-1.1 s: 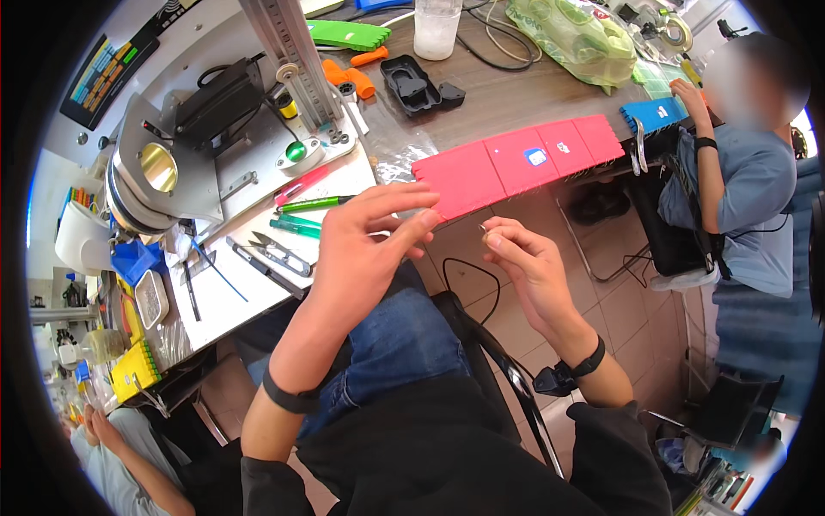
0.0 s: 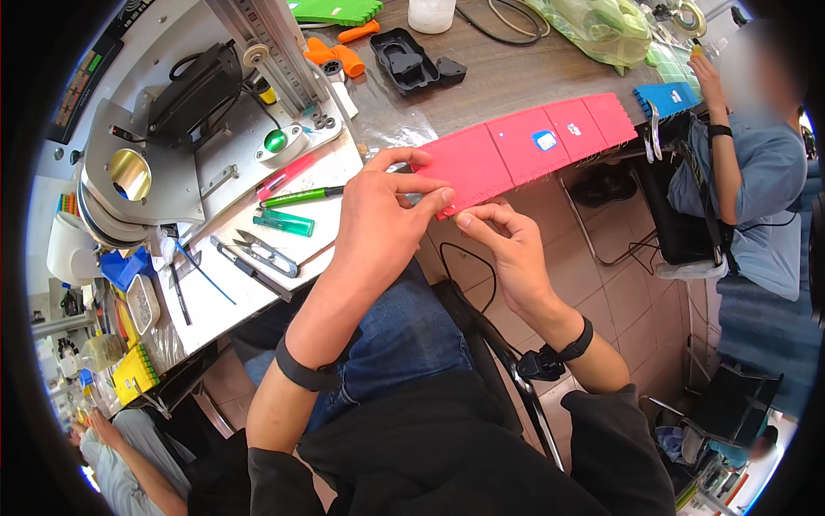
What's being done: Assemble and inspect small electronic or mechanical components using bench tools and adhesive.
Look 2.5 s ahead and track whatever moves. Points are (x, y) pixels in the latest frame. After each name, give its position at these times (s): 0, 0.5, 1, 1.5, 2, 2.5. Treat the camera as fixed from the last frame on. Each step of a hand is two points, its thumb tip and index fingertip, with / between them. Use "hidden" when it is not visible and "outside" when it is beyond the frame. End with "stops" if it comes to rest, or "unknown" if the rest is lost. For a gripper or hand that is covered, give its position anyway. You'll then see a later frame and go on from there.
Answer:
left hand: (446, 197)/(444, 185) (449, 202)/(446, 184) (450, 199)/(443, 186) (280, 197)/(298, 186) (105, 267)/(93, 259) (103, 233)/(99, 233)
right hand: (463, 220)/(456, 220) (461, 223)/(459, 221) (472, 227)/(470, 228) (643, 166)/(638, 135) (237, 421)/(253, 390) (141, 290)/(153, 291)

